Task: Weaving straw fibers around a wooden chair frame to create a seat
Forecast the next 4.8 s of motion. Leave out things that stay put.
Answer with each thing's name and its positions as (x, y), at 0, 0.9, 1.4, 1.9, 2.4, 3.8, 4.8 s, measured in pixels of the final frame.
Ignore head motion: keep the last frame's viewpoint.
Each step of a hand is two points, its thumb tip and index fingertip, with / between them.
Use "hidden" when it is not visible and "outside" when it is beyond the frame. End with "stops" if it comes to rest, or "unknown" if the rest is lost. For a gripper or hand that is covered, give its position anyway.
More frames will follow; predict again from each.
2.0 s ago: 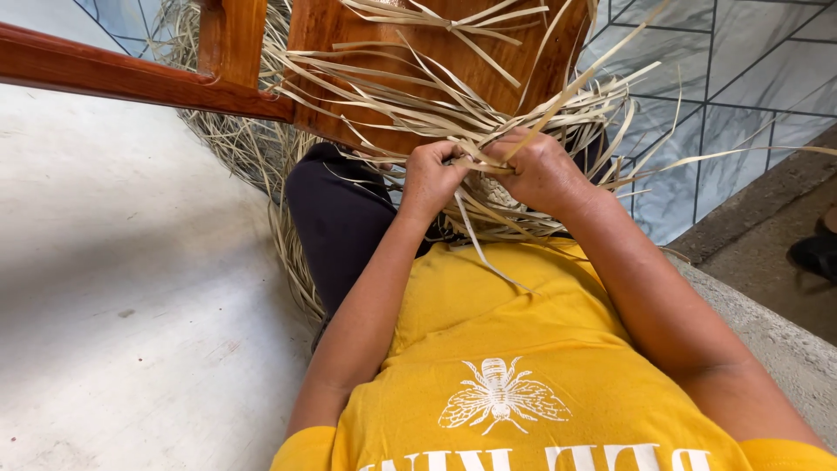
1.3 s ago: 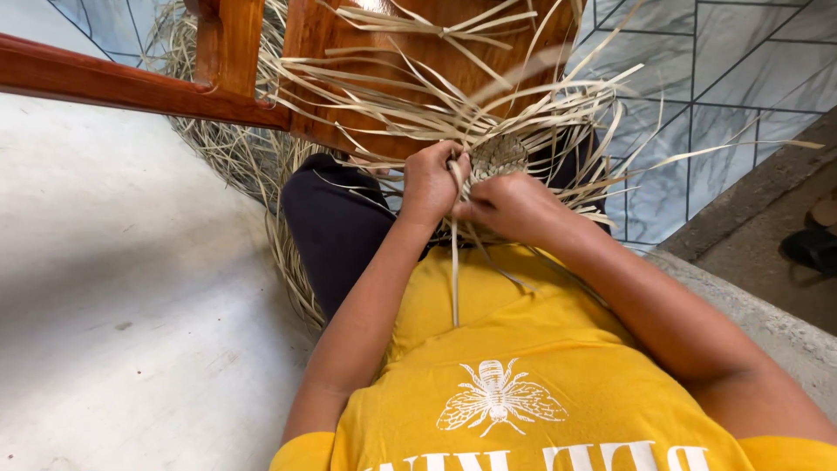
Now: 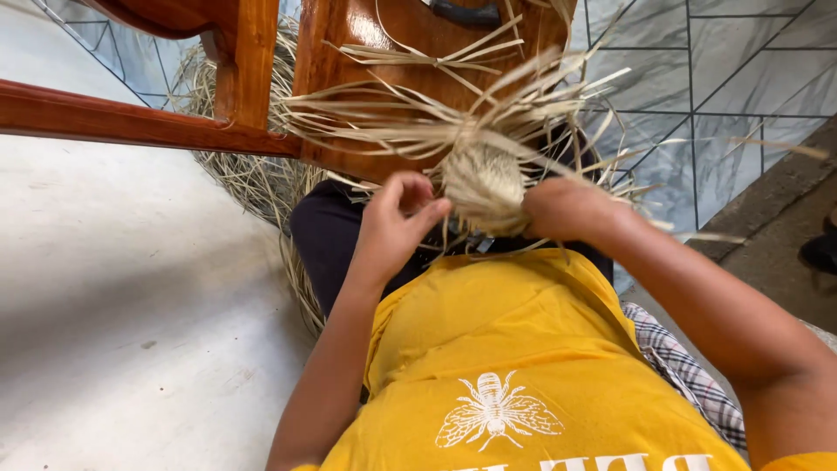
partly woven straw piece with loose strands: (484, 179) (473, 138) (479, 125) (477, 118) (449, 148) (450, 176) (469, 182)
left hand: (453, 208)/(440, 191) (429, 202)/(437, 204) (466, 223)/(451, 218) (550, 282)/(528, 238) (419, 218)/(405, 175) (434, 150)/(429, 175) (415, 142)/(437, 168)
right hand: (530, 235)/(551, 228) (528, 198)/(549, 186) (502, 196)/(531, 195) (495, 201)/(496, 184) (517, 216)/(510, 196) (494, 201)/(489, 202) (495, 197)/(498, 175)

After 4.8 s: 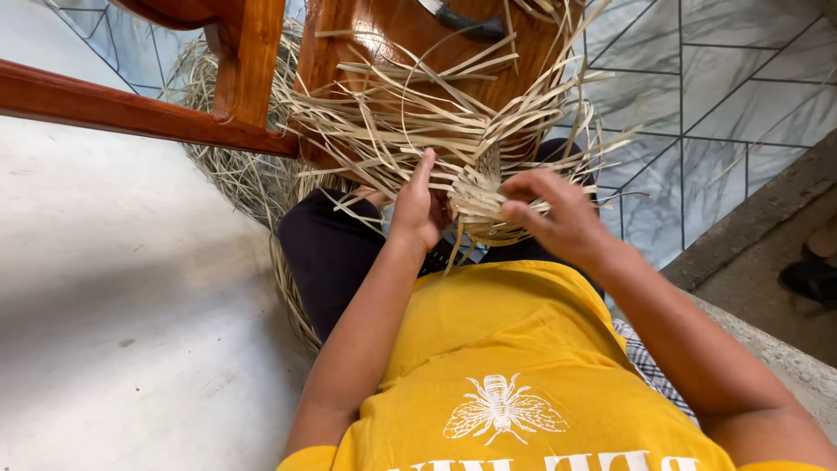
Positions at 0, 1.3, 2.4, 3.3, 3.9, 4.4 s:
partly woven straw piece with loose strands: (479, 190) (480, 179) (481, 202) (480, 208) (473, 214) (476, 215)
left hand: (428, 146)/(447, 173) (415, 134)/(410, 105) (470, 197)/(458, 195) (477, 197)/(467, 212) (461, 192)/(467, 198) (460, 188)/(451, 227)
right hand: (504, 206)/(509, 185) (494, 215)/(501, 216) (487, 206)/(497, 169) (508, 193)/(510, 182) (480, 187)/(487, 185) (483, 174)/(492, 180)

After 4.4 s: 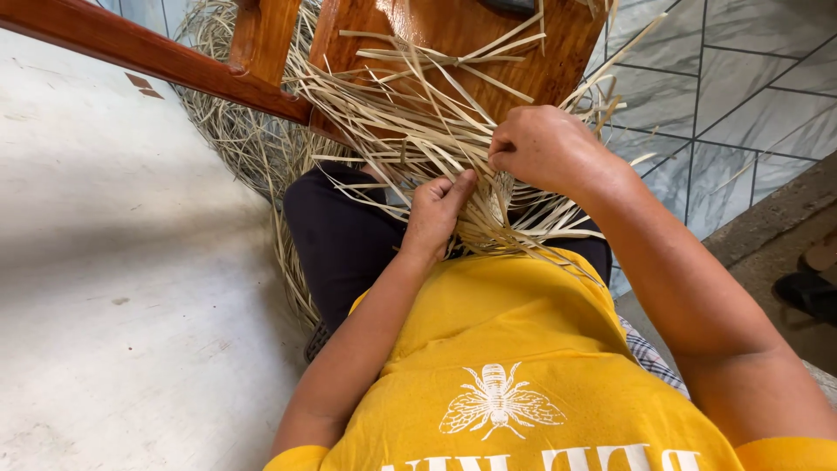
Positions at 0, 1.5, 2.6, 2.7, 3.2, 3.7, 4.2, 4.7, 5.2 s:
partly woven straw piece with loose strands: (487, 199) (492, 203) (497, 206) (498, 204) (500, 209) (501, 210) (495, 208) (500, 211) (499, 200)
left hand: (472, 170)/(461, 209) (477, 183)/(473, 184) (487, 189)/(482, 187) (486, 190)/(480, 187) (497, 204)/(482, 190) (496, 199)/(486, 201) (505, 180)/(488, 202) (510, 180)/(485, 204) (516, 192)/(492, 215)
right hand: (496, 156)/(504, 164) (486, 164)/(483, 171) (486, 182)/(493, 173) (482, 182)/(488, 173) (492, 191)/(498, 180) (500, 190)/(509, 183) (502, 203)/(499, 202) (515, 203)/(513, 202) (509, 153)/(503, 157)

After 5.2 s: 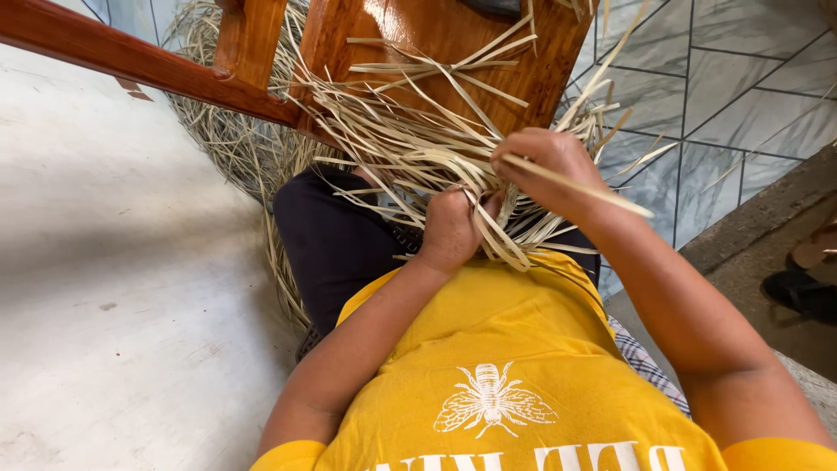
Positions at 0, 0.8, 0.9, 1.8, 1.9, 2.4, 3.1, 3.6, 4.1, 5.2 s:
left hand: (510, 195)/(486, 217) (246, 186)/(245, 139) (171, 192)/(99, 174) (450, 185)/(449, 195) (446, 189)/(444, 207) (434, 184)/(431, 193) (449, 192)/(443, 203) (466, 185)/(454, 208) (459, 185)/(451, 197) (474, 170)/(457, 209)
right hand: (504, 156)/(498, 159) (500, 183)/(498, 181) (492, 180)/(489, 177) (473, 180)/(474, 178) (470, 181)/(468, 175) (483, 186)/(459, 167) (472, 187)/(467, 176) (471, 183)/(467, 171) (471, 183)/(462, 160) (495, 193)/(494, 196)

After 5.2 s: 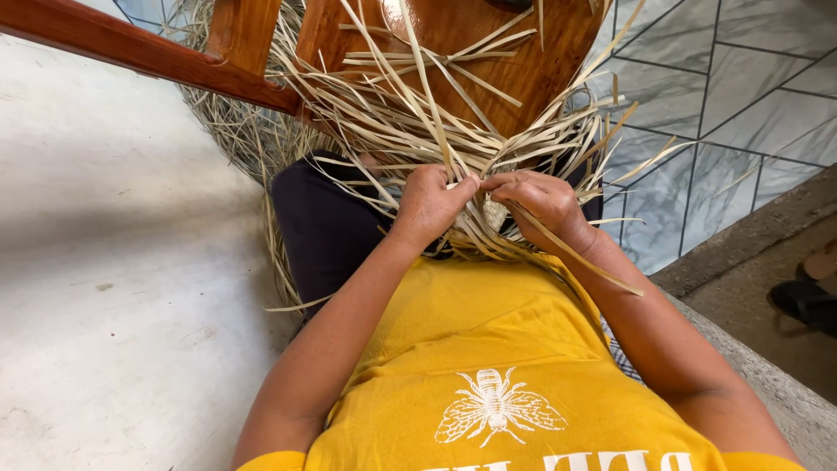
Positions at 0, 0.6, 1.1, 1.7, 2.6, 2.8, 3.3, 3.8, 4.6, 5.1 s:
left hand: (475, 171)/(457, 210) (481, 184)/(470, 190) (463, 184)/(437, 190) (447, 183)/(444, 198) (454, 197)/(458, 198) (456, 199)/(461, 199) (453, 197)/(460, 197) (461, 202)/(466, 203) (463, 198)/(467, 194) (468, 199)/(469, 200)
right hand: (496, 196)/(494, 199) (486, 129)/(486, 114) (482, 171)/(473, 164) (472, 174)/(469, 176) (474, 172)/(472, 175) (474, 172)/(475, 176) (484, 179)/(476, 173) stops

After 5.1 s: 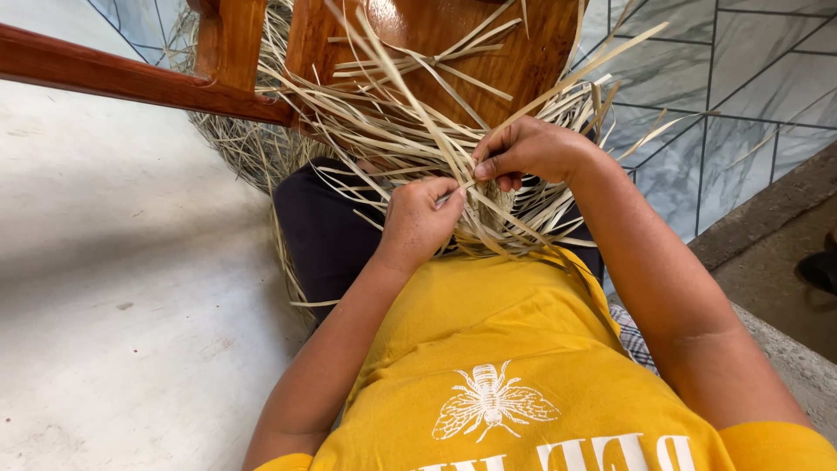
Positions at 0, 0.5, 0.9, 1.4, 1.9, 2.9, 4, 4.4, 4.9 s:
partly woven straw piece with loose strands: (488, 204) (486, 205) (484, 207) (482, 213) (479, 211) (471, 214) (473, 214) (471, 204) (468, 217)
left hand: (462, 196)/(464, 197) (459, 200)/(464, 204) (456, 204)/(457, 213) (448, 202)/(448, 216) (451, 206)/(451, 217) (445, 205)/(449, 210) (448, 207)/(453, 203) (443, 204)/(442, 211) (443, 199)/(440, 212)
right hand: (478, 178)/(474, 169) (473, 178)/(475, 176) (475, 185)/(473, 182) (474, 190)/(462, 187) (466, 178)/(459, 180) (443, 184)/(440, 179) (451, 182)/(447, 184) (459, 162)/(453, 149) (461, 209)/(469, 206)

